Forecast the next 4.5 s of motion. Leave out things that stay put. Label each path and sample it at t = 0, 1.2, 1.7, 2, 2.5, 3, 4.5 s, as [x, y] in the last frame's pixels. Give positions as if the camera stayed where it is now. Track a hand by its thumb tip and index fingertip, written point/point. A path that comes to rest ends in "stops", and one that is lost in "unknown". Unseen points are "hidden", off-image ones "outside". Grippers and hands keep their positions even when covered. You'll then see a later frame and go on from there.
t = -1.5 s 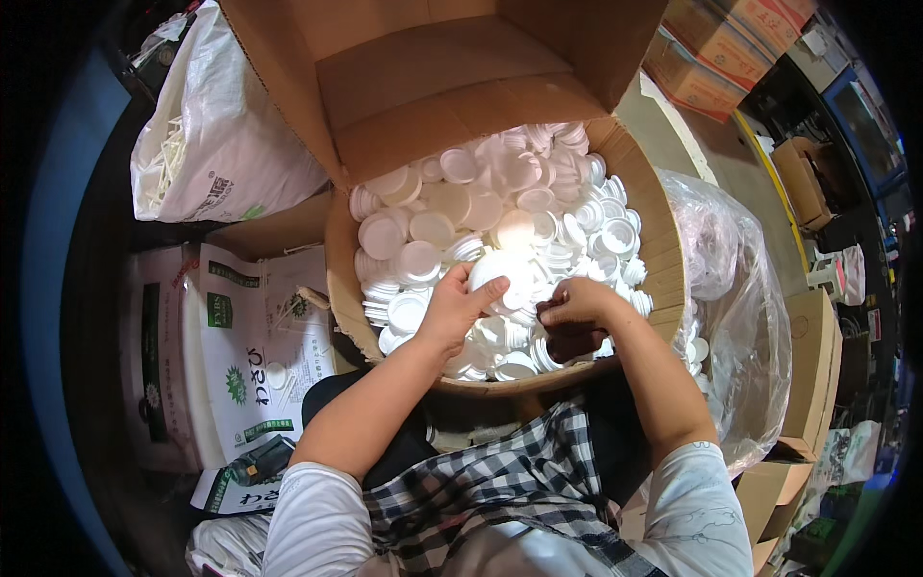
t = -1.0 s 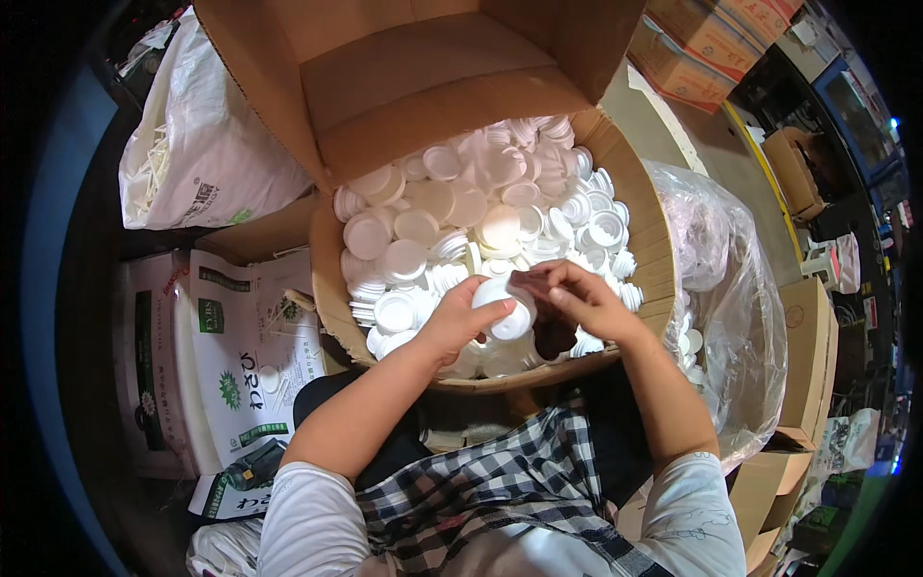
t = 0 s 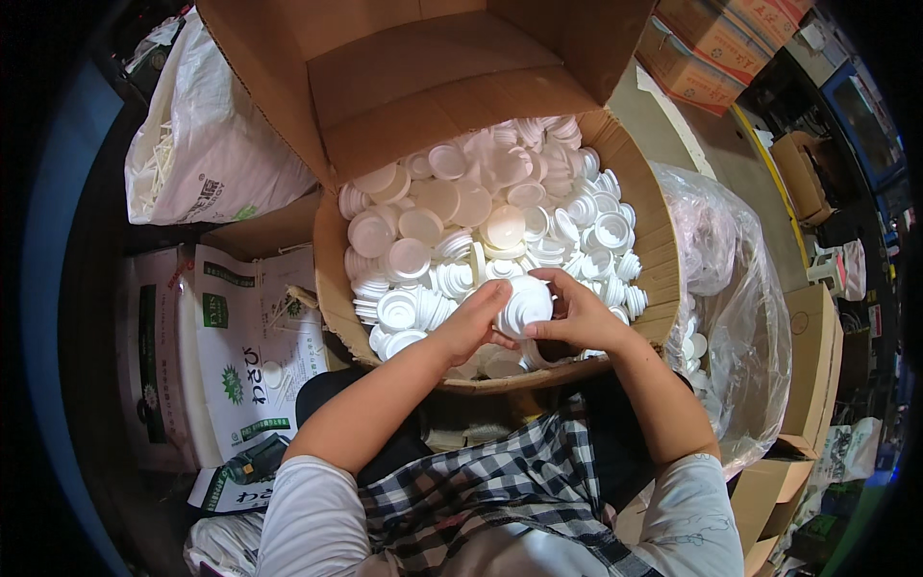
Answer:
white round lid: hidden [455, 245] [477, 254] [495, 266] [477, 274] [488, 261] [461, 260]
white stepped cap: hidden hidden [508, 244] [526, 236] [527, 247] [566, 228] [562, 236]
left hand: [504, 280]/[518, 288] [448, 253]/[445, 242] [479, 250]/[486, 245] [475, 255]/[484, 225] [487, 268]/[451, 226] [438, 239]/[495, 234] [446, 246]/[465, 235]
right hand: [535, 335]/[532, 280] [541, 242]/[525, 246] [497, 281]/[522, 219] [560, 227]/[509, 226] [563, 231]/[508, 226] [599, 219]/[558, 212] [599, 239]/[559, 205]

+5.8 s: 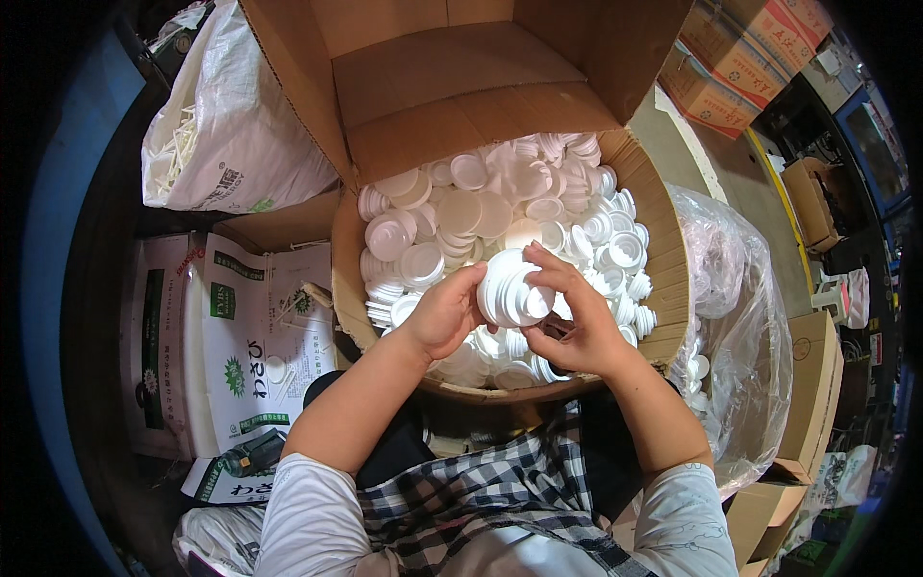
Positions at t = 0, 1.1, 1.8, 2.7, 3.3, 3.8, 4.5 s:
white round lid: [498, 287] [524, 283] hidden hidden hidden hidden hidden
white stepped cap: [519, 293] [531, 292] [725, 378] hidden hidden hidden hidden
white round lid: hidden hidden hidden [446, 258] [461, 293] [446, 261] [456, 269]
white stepped cap: hidden hidden hidden hidden hidden [574, 253] [543, 272]
left hand: [477, 265]/[513, 269] [533, 311]/[522, 267] [477, 234]/[467, 195] [381, 238]/[452, 224] [397, 261]/[467, 246] [388, 251]/[445, 231] [415, 262]/[438, 231]
right hand: [530, 328]/[532, 278] [555, 244]/[535, 258] [627, 222]/[605, 222] [459, 371]/[452, 334] [466, 367]/[460, 329] [589, 238]/[539, 237] [569, 271]/[530, 261]

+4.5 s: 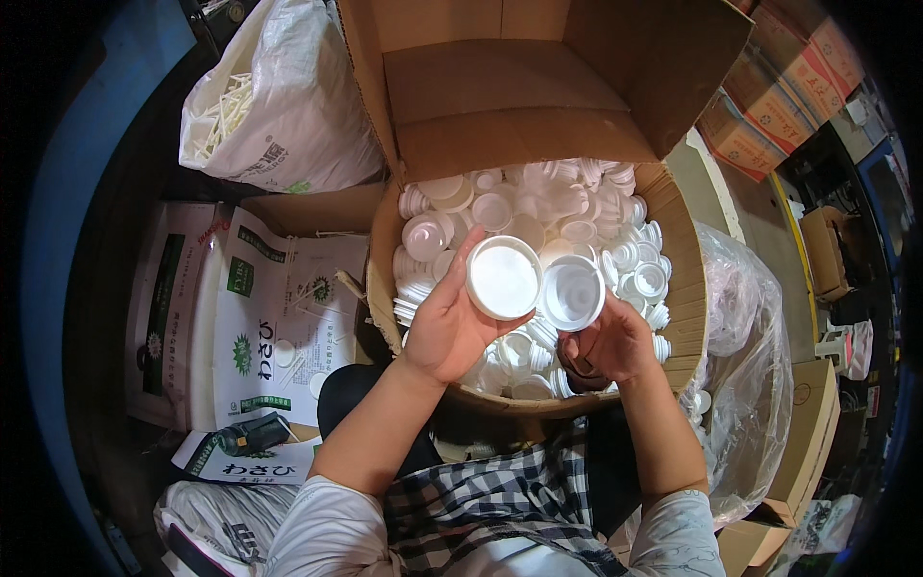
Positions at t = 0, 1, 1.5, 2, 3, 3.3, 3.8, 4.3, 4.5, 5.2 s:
white round lid: [503, 277] [529, 293] [540, 297] [524, 299] [543, 312] [539, 304] hidden hidden hidden hidden
white stepped cap: [570, 291] [557, 305] [550, 307] [528, 309] [537, 318] [530, 303] [768, 387] hidden hidden hidden
left hand: [466, 264]/[489, 237] [499, 287]/[531, 276] [512, 298]/[537, 280] [538, 318]/[524, 287] [542, 323]/[541, 298] [513, 289]/[532, 283] [468, 238]/[473, 229] [448, 238]/[456, 227] [438, 238]/[449, 226] [503, 278]/[525, 276]
right hand: [607, 292]/[569, 278] [548, 338]/[583, 276] [543, 337]/[579, 280] [530, 342]/[556, 290] [590, 271]/[547, 286] [574, 287]/[553, 285] [548, 286]/[548, 272] [518, 302]/[508, 288] [494, 295]/[507, 281] [547, 310]/[542, 309]

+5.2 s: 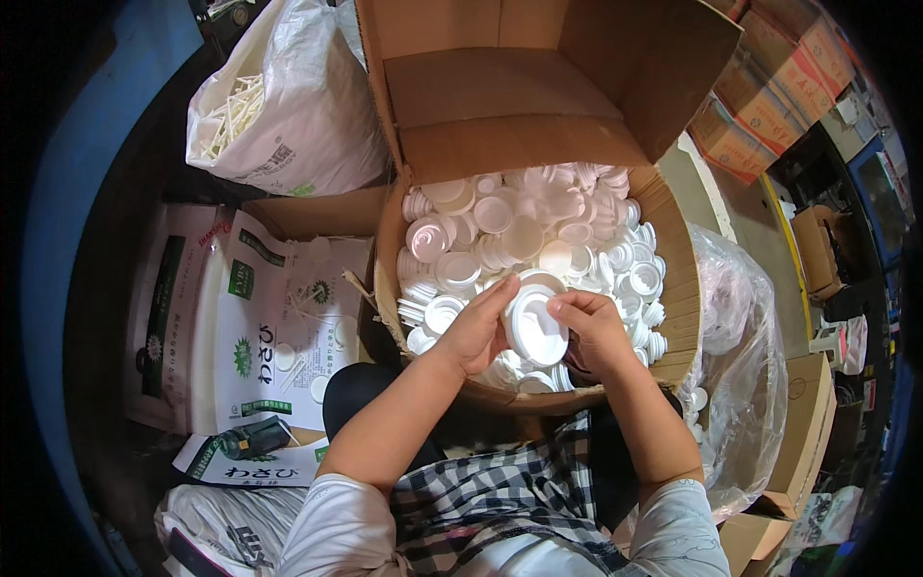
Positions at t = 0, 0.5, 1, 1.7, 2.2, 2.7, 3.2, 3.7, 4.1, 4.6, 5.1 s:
brown cloth: [580, 362] [580, 362] [580, 362] [580, 362] [580, 362] [580, 362] [580, 362] [580, 362] [587, 359] [592, 356] [599, 346]
white round lid: [531, 296] [528, 296] [517, 299] [526, 296] [532, 292] [536, 296] [521, 294] [562, 308] [555, 309] [549, 311] [559, 339]
white stepped cap: [539, 327] [605, 276] [586, 286] [580, 287] [559, 298] [554, 299] [536, 299] [573, 316] [565, 314] [561, 312] [579, 344]
left hand: [508, 276]/[528, 274] [487, 273]/[531, 273] [490, 279]/[518, 272] [495, 279]/[516, 262] [512, 292]/[529, 262] [518, 297]/[533, 268] [535, 306]/[520, 271] [563, 339]/[553, 294] [560, 334]/[546, 300] [540, 314]/[540, 295] [554, 344]/[563, 319]
right hand: [551, 305]/[545, 305] [608, 278]/[608, 265] [606, 276]/[574, 278] [579, 304]/[592, 266] [544, 334]/[572, 285] [538, 334]/[568, 284] [526, 339]/[549, 287] [614, 284]/[573, 287] [599, 272]/[563, 280] [589, 335]/[592, 329] [586, 328]/[589, 320]

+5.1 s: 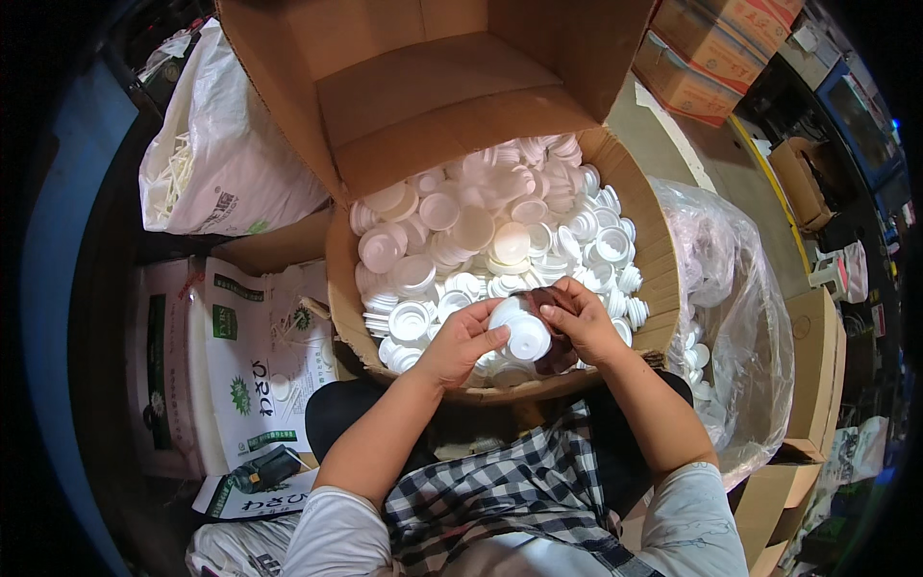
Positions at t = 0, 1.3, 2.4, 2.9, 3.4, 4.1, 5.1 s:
white stepped cap: [524, 333] [720, 343] hidden hidden hidden hidden hidden
white round lid: hidden hidden hidden hidden [422, 264] [375, 254] [440, 265]
left hand: [509, 333]/[518, 306] [405, 263]/[412, 253] [361, 257]/[376, 248] [354, 255]/[365, 244] [418, 287]/[419, 244] [347, 253]/[365, 232] [386, 270]/[421, 244]
right hand: [542, 310]/[546, 302] [523, 276]/[526, 223] [503, 255]/[475, 219] [461, 306]/[431, 263] [448, 317]/[447, 237] [451, 353]/[457, 339] [517, 322]/[494, 275]

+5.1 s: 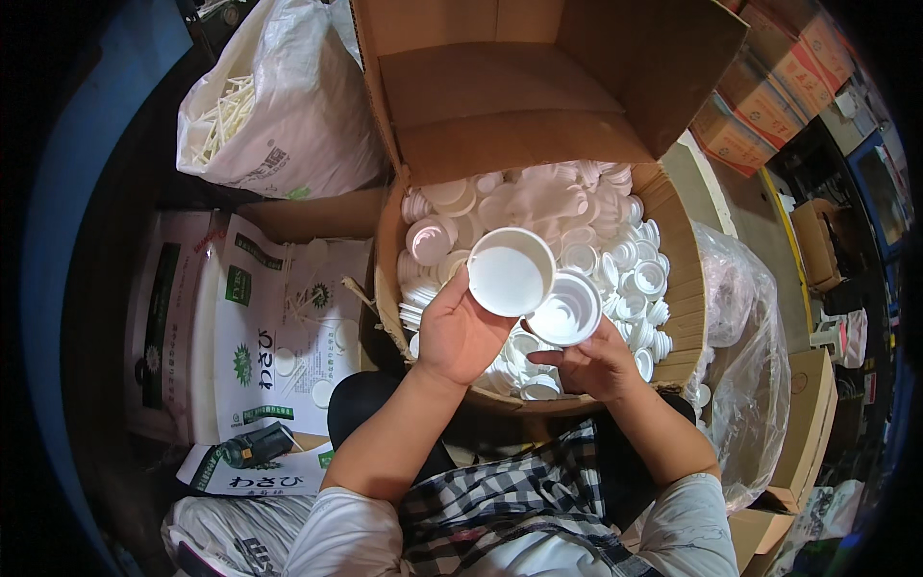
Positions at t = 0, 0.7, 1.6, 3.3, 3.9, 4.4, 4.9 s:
white round lid: [511, 271] [526, 294] [541, 312] [793, 316] hidden hidden hidden
white stepped cap: [564, 307] [606, 298] [562, 319] hidden hidden hidden hidden
white round lid: hidden hidden hidden hidden [482, 243] [505, 284] [517, 289]
left hand: [461, 266]/[499, 247] [478, 269]/[532, 264] [521, 299]/[555, 284] [487, 252]/[473, 243] [487, 277]/[464, 250] [498, 288]/[481, 238] [475, 265]/[516, 257]
right hand: [583, 340]/[559, 290] [603, 333]/[619, 274] [569, 355]/[580, 305] [689, 257]/[659, 245] [548, 356]/[541, 320] [625, 264]/[573, 267] [629, 271]/[576, 271]

